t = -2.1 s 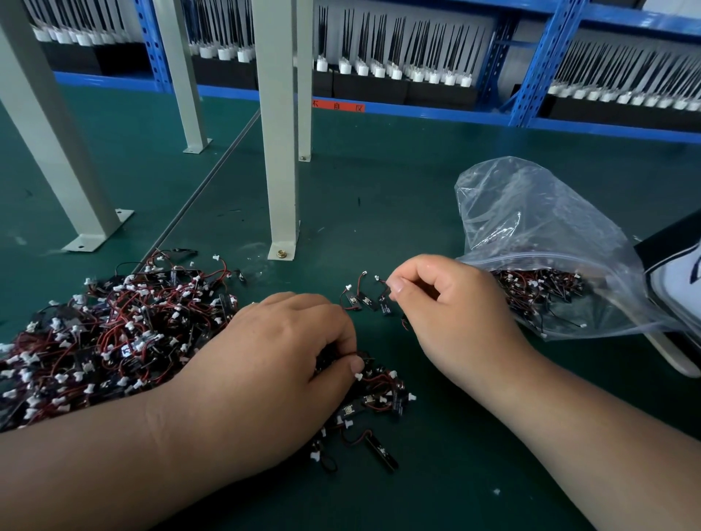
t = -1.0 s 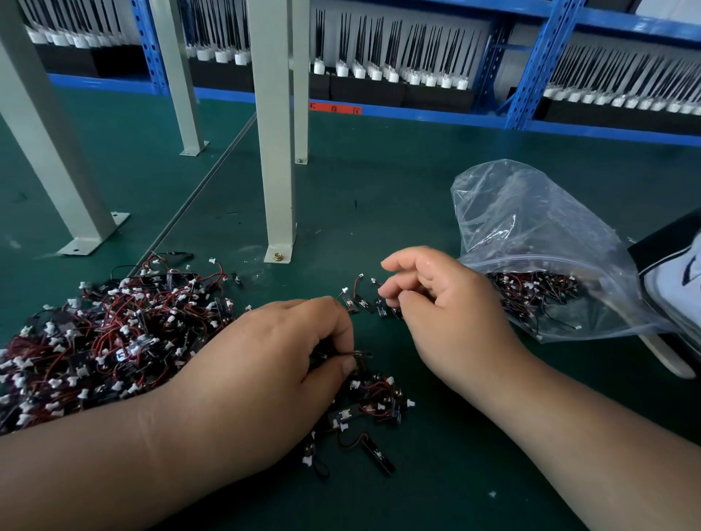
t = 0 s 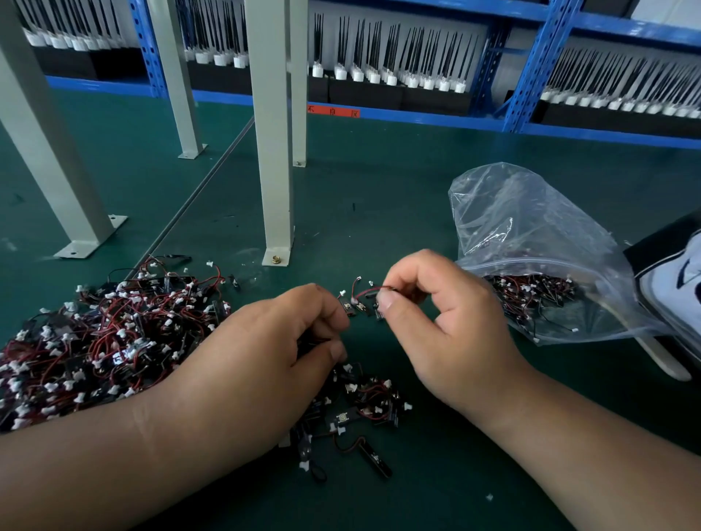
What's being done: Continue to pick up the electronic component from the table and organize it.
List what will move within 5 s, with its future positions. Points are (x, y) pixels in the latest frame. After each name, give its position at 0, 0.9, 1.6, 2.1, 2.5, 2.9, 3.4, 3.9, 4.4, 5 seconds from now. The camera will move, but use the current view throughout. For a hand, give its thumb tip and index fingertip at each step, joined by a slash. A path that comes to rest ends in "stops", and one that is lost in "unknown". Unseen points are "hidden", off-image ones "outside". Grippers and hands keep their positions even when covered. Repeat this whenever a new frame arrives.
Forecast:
black component with wire and white plug: (373, 293) (381, 286) (381, 305) hidden hidden hidden hidden hidden hidden hidden
left hand: (345, 351)/(347, 327) (344, 382)/(343, 376) (348, 367)/(341, 361) (395, 418)/(373, 353) (379, 411)/(373, 357) (373, 400)/(370, 358) (371, 393)/(370, 360) (388, 402)/(375, 357) (384, 418)/(388, 366) (375, 394)/(395, 354)
right hand: (384, 293)/(388, 301) (400, 290)/(397, 294) (420, 310)/(386, 297) (409, 316)/(375, 299) (390, 318)/(363, 302) (390, 315)/(364, 294) (375, 314)/(388, 313) (388, 294)/(405, 311) (415, 304)/(399, 294) (411, 312)/(382, 293)

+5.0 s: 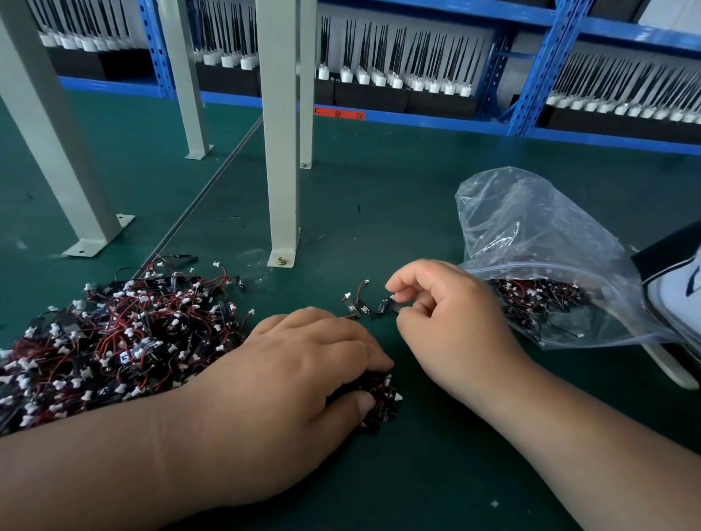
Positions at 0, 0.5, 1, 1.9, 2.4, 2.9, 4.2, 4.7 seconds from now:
black component with wire and white plug: hidden hidden (369, 379) (354, 336) (375, 303) (359, 323) hidden hidden
black component with wire and white plug: hidden hidden hidden hidden (363, 356) (360, 365) (359, 341) (368, 337)
left hand: (380, 397)/(400, 357) (384, 413)/(390, 385) (383, 384)/(374, 377) (359, 353)/(344, 362) (358, 359)/(351, 366) (355, 368)/(345, 375) (367, 361)/(346, 363) (365, 356)/(351, 365)
right hand: (416, 315)/(387, 296) (405, 299)/(387, 289) (422, 305)/(385, 284) (352, 335)/(364, 349) (384, 301)/(396, 327) (371, 326)/(360, 332) (366, 314)/(385, 341) (386, 296)/(405, 329)

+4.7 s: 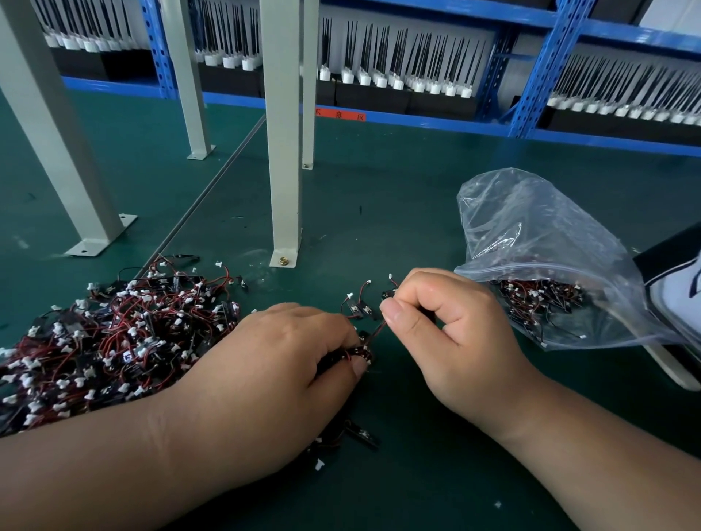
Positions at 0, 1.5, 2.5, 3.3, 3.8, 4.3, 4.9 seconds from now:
black component with wire and white plug: (371, 337) (362, 345) (375, 317) hidden hidden hidden hidden
black component with wire and white plug: hidden hidden hidden (373, 332) (428, 288) (404, 275) (416, 315)
left hand: (369, 356)/(354, 366) (368, 407)/(344, 404) (374, 408)/(348, 410) (358, 341)/(353, 353) (367, 369)/(361, 367) (382, 417)/(367, 381) (378, 407)/(367, 408)
right hand: (390, 297)/(408, 329) (358, 354)/(352, 342) (368, 327)/(388, 276) (375, 314)/(387, 340) (411, 282)/(411, 306) (414, 273)/(416, 281) (413, 286)/(410, 271)

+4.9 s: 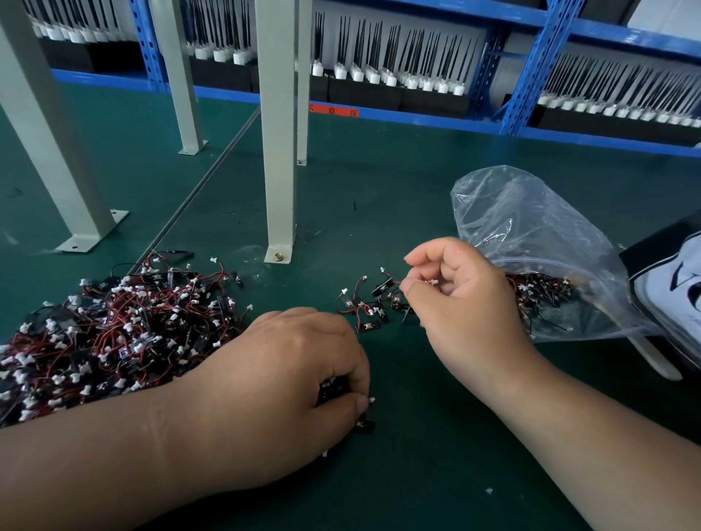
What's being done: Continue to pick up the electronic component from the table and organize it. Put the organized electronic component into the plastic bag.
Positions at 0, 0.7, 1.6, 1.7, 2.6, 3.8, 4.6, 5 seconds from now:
black component with wire and white plug: hidden (371, 384) (360, 324) (359, 321) (366, 317) hidden hidden hidden
left hand: (373, 399)/(363, 399) (376, 381)/(363, 380) (365, 347)/(343, 348) (367, 352)/(347, 346) (361, 367)/(359, 326) (375, 406)/(356, 375) (358, 396)/(345, 377) (357, 398)/(347, 379)
right hand: (407, 281)/(404, 266) (415, 264)/(412, 257) (361, 324)/(377, 343) (364, 315)/(382, 337) (377, 301)/(386, 319) (361, 289)/(368, 256) (335, 291)/(363, 301) (360, 300)/(375, 297)

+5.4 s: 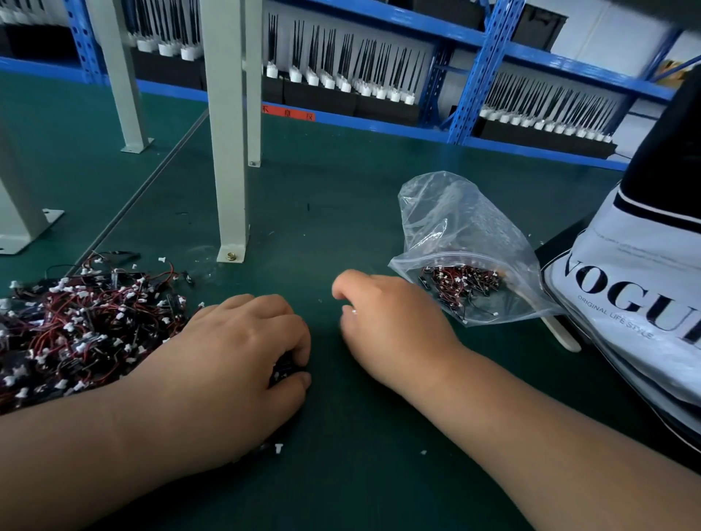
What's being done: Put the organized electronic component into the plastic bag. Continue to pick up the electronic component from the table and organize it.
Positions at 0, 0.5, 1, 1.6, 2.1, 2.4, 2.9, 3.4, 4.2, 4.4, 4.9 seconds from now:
clear plastic zip bag: (467, 251) (467, 251) (462, 237) (460, 233) (457, 234) (455, 238) (453, 246) stops
small bunch of wired components: hidden (474, 294) (479, 266) hidden hidden hidden (453, 266) stops
black component with wire and white plug: hidden hidden hidden hidden hidden hidden hidden hidden (338, 319) (343, 301) (312, 305)
black component with wire and white plug: hidden hidden hidden hidden hidden hidden hidden hidden (306, 309) (305, 309) (312, 325)
left hand: (309, 380)/(297, 365) (310, 376)/(297, 364) (313, 379)/(303, 367) (313, 373)/(306, 360) (315, 373)/(307, 359) (317, 374)/(309, 360) (281, 289)/(289, 293) (320, 327)/(315, 302) (309, 322)/(293, 327) (307, 318)/(293, 331) (311, 336)/(292, 341)
right hand: (350, 306)/(340, 296) (452, 271)/(473, 272) (476, 223)/(473, 236) (427, 279)/(458, 303) (411, 289)/(433, 272) (409, 290)/(412, 287) (289, 338)/(312, 345) (299, 354)/(283, 343) (328, 303)/(329, 324) (340, 291)/(334, 309) (321, 300)/(316, 311)

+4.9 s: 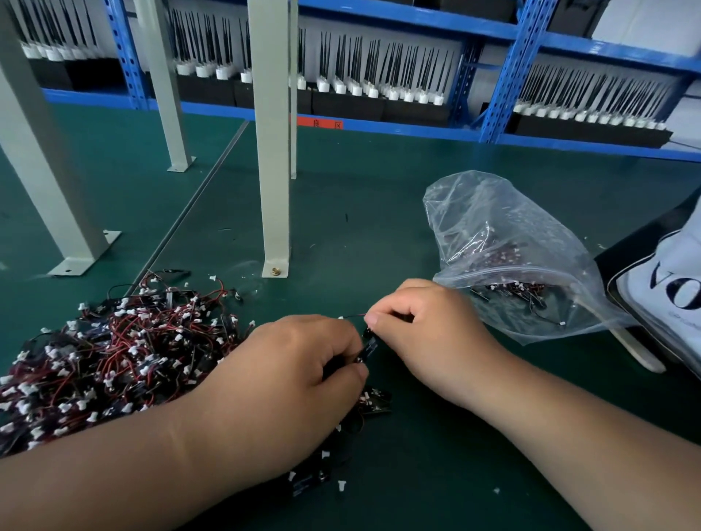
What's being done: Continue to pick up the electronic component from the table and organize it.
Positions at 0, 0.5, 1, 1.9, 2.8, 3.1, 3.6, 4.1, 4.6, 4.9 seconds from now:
black component with wire and white plug: (367, 348) (378, 359) (367, 337) (408, 274) (385, 319) (388, 323) (387, 331) (379, 334) (373, 329) hidden
left hand: (367, 360)/(347, 365) (381, 374)/(358, 382) (372, 369)/(369, 362) (396, 424)/(384, 366) (379, 380)/(361, 376) (377, 384)/(361, 370) (380, 387)/(362, 372) (378, 387)/(364, 370) (382, 410)/(393, 374) (377, 389)/(372, 380)
right hand: (369, 316)/(365, 329) (379, 298)/(379, 319) (369, 317)/(388, 341) (401, 270)/(414, 288) (375, 315)/(395, 325) (420, 334)/(390, 328) (420, 322)/(383, 325) (405, 331)/(368, 334) (400, 324)/(368, 312) (370, 344)/(361, 332)

